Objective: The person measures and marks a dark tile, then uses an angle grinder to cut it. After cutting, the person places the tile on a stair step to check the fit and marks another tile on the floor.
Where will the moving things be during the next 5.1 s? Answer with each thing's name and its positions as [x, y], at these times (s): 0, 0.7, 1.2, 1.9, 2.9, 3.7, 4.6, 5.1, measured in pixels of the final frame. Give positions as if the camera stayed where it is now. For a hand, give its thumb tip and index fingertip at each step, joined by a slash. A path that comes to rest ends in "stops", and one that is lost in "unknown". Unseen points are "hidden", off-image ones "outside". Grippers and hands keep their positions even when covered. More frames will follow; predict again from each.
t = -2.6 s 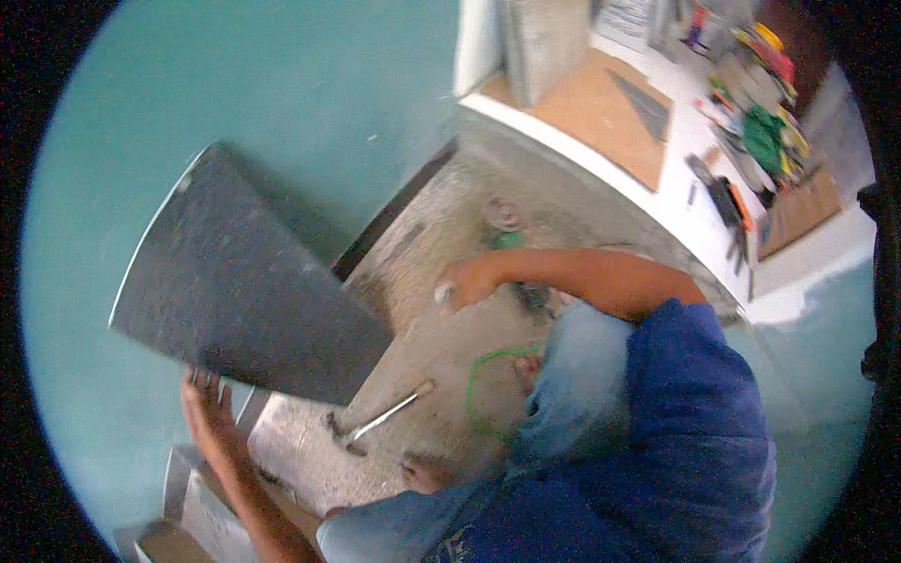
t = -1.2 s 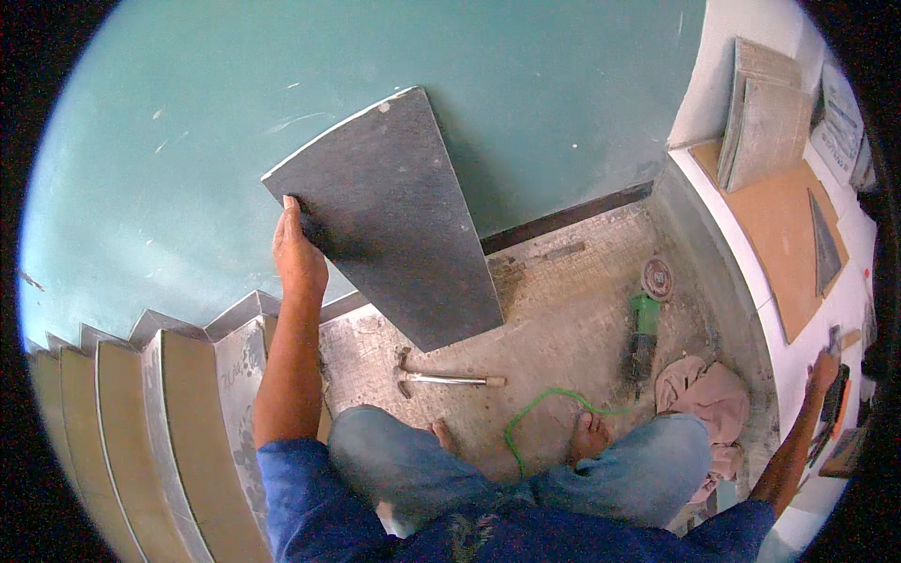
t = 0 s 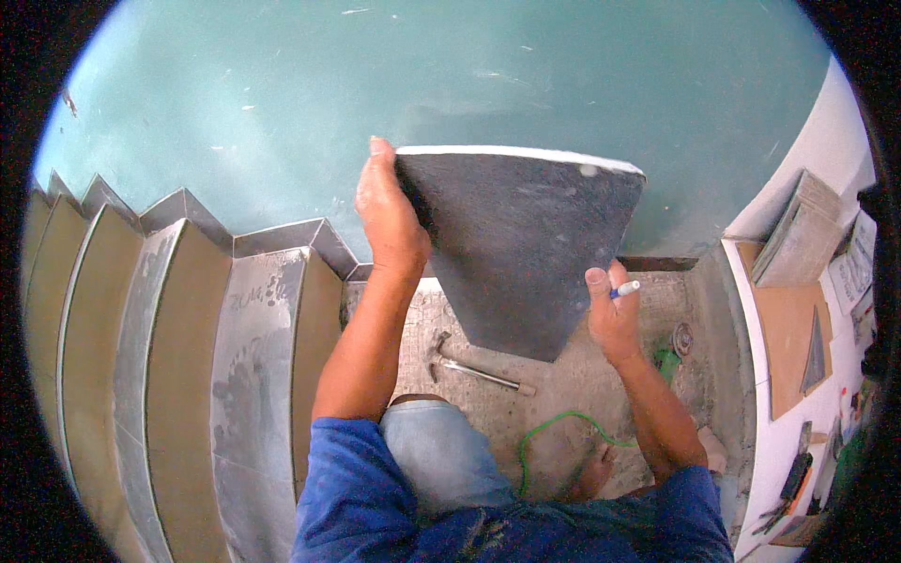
large dark tile with grid-patterned back: [518, 242] [486, 261] [405, 313] [424, 367] [451, 388] [449, 376] stops
blue and white marker pen: [622, 290] [498, 316] [427, 376] [473, 327] [475, 366] [470, 363] [470, 345] [464, 341]
small white marker cap: hidden hidden hidden [492, 379] [496, 416] [452, 399] [471, 449] [473, 445]
left hand: [377, 143]/[403, 159] [373, 198]/[399, 205] [351, 253]/[365, 262] [341, 332]/[346, 327] [369, 369]/[356, 350] [450, 404]/[448, 404] [471, 450]/[469, 463] [471, 446]/[472, 458]
right hand: [590, 268]/[588, 267] [529, 288]/[543, 280] [449, 368]/[464, 354] [496, 318]/[492, 355] [477, 393]/[478, 399] [468, 382]/[462, 387] [484, 369]/[484, 365] [477, 366]/[478, 360]

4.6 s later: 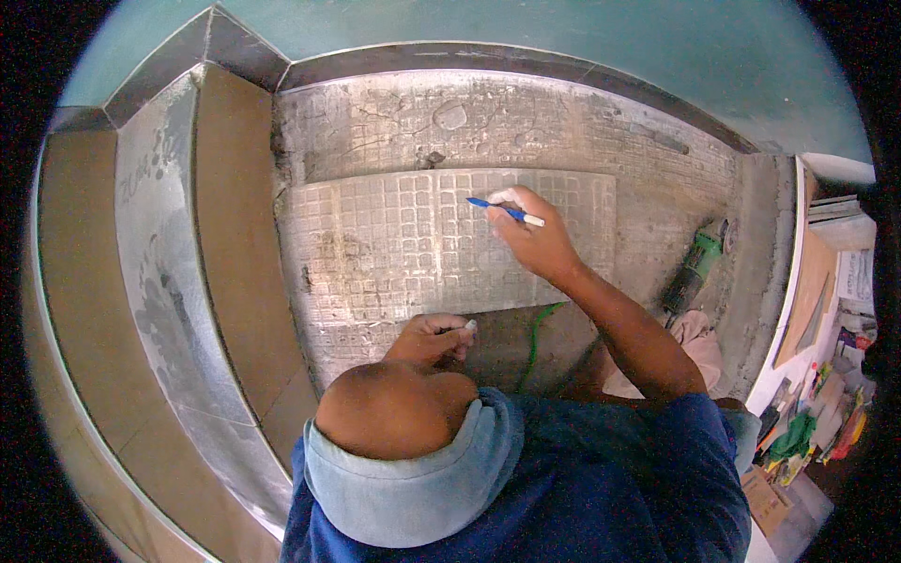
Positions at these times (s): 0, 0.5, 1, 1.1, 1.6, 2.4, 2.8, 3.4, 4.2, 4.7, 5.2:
blue and white marker pen: [505, 211] [497, 206] [499, 207] [497, 208] [497, 230] [505, 241] [495, 219] [497, 240] [496, 220] stops
right hand: [493, 215]/[492, 207] [483, 210]/[483, 199] [488, 211]/[488, 198] [487, 212]/[487, 199] [486, 237]/[486, 222] [494, 250]/[495, 234] [486, 225]/[488, 208] [488, 248]/[490, 235] [487, 226]/[489, 209] stops

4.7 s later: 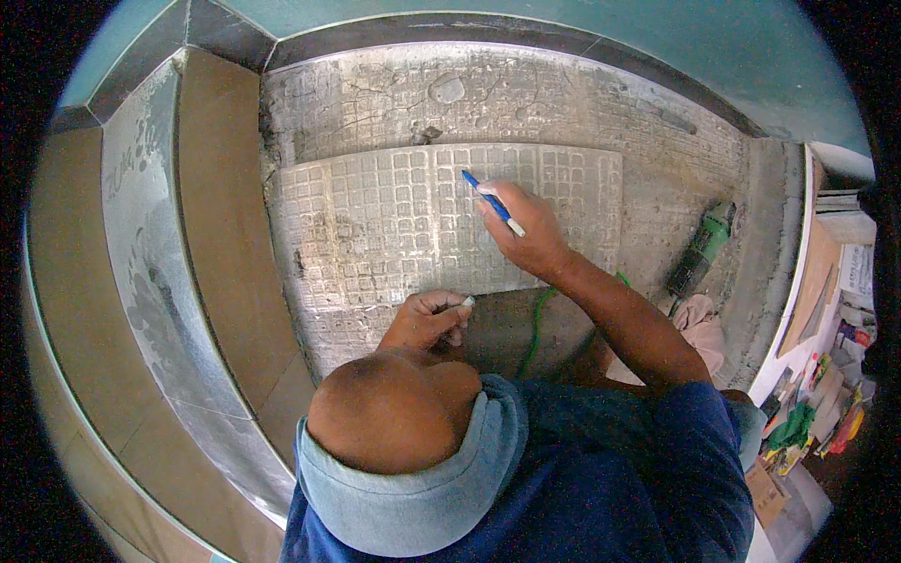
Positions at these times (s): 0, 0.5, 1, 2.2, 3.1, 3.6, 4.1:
blue and white marker pen: [494, 203] [494, 203] [492, 203] [499, 212] [497, 234] [515, 217] [477, 233]
small white marker cap: [469, 301] [468, 301] [469, 301] [467, 301] [469, 302] [445, 257] [434, 263]
left hand: [469, 303]/[469, 317] [468, 304]/[467, 319] [468, 304]/[467, 316] [468, 307]/[468, 317] [467, 306]/[467, 316] [444, 265]/[451, 264] [425, 270]/[427, 275]
right hand: [485, 208]/[485, 192] [485, 211]/[486, 193] [481, 210]/[484, 193] [489, 217]/[491, 203] [489, 238]/[492, 229] [511, 200]/[510, 211] [461, 238]/[467, 246]

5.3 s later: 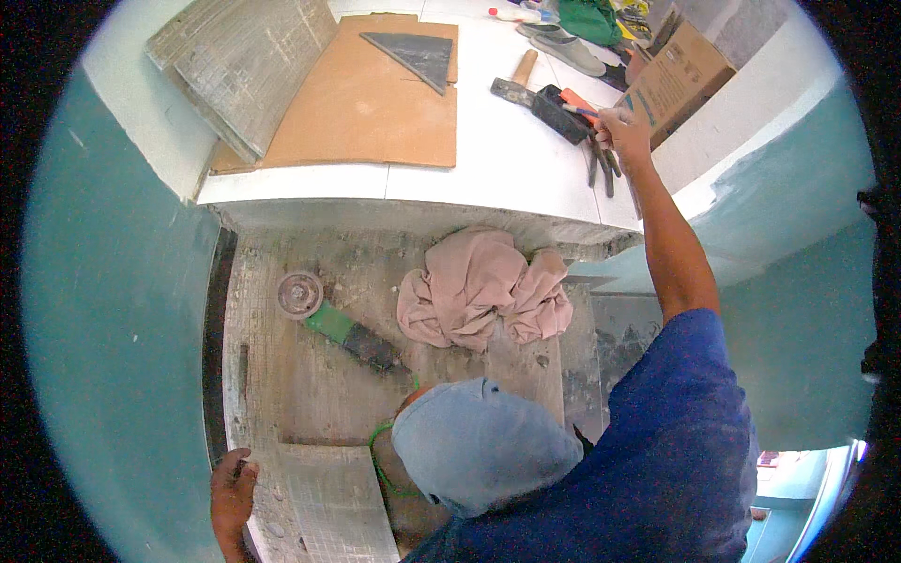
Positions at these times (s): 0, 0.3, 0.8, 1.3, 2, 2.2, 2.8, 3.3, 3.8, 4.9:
large dark tile with grid-patterned back: [335, 507] [335, 507] [335, 507] [335, 507] [346, 490] [343, 493] [202, 478] [174, 325] [223, 144] [363, 88]
left hand: [253, 468]/[247, 455] [272, 477]/[266, 467] [242, 473]/[232, 465] outside outside outside unknown
right hand: [601, 113]/[600, 118] [595, 108]/[594, 113] [633, 115]/[637, 107] [340, 309]/[337, 294] [315, 406]/[330, 396] [309, 414]/[326, 403] [217, 256]/[238, 272] [326, 89]/[331, 108] [333, 24]/[332, 42] [400, 68]/[370, 92]

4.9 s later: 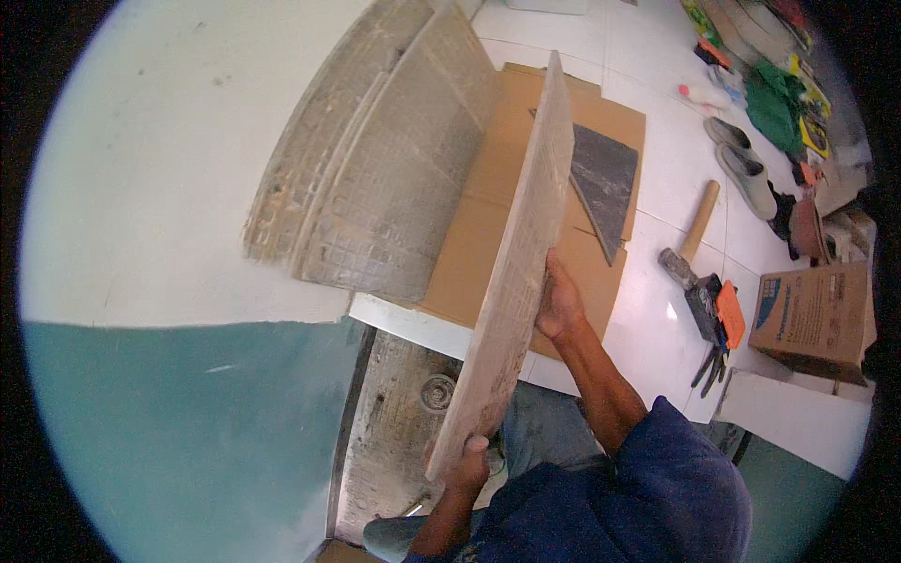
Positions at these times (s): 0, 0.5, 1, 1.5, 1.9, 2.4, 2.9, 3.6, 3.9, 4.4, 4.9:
large dark tile with grid-patterned back: [514, 274] [476, 221] [440, 186] [426, 175] [436, 181] [430, 211] stops
left hand: [481, 432]/[471, 417] [457, 372]/[439, 359] [415, 285]/[398, 272] [394, 269]/[379, 260] [386, 273]/[379, 273] [385, 328]/[381, 327] outside outside [493, 558]/[482, 546] [464, 525]/[461, 520] outside
right hand: [552, 247]/[521, 246] [515, 207]/[486, 213] [484, 168]/[460, 175] [474, 167]/[457, 177] [504, 285]/[510, 262] [542, 345]/[545, 324] [555, 324]/[557, 308] [559, 309]/[563, 288] [562, 298]/[568, 277] [539, 402]/[546, 382] [552, 546]/[543, 532]

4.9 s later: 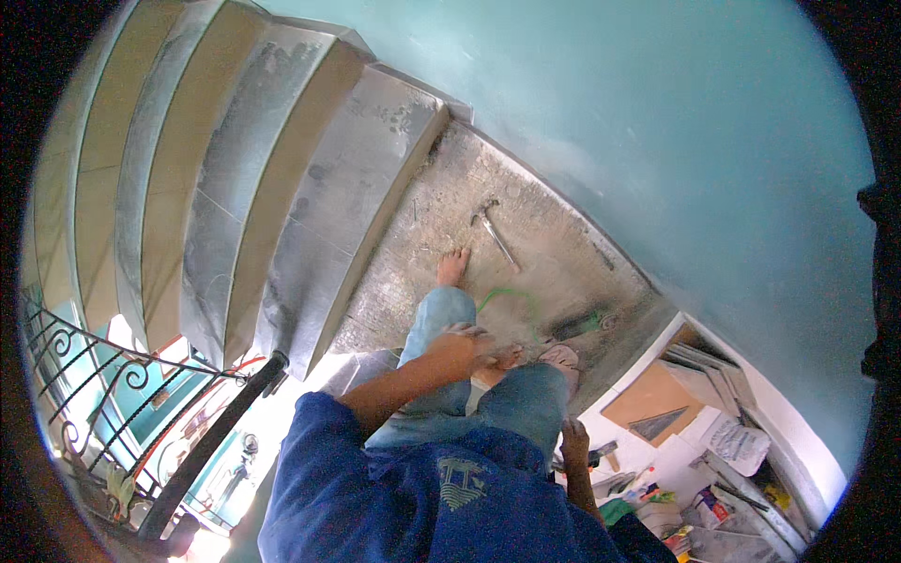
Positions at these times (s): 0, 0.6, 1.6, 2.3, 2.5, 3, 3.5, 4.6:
left hand: [487, 364]/[492, 340] [439, 374]/[440, 351] unknown
right hand: [560, 429]/[565, 420] [554, 415]/[562, 408] [574, 369]/[581, 359] [553, 397]/[561, 387] [530, 408]/[537, 394] [449, 426]/[448, 414] [454, 427]/[454, 413] [442, 427]/[441, 416]

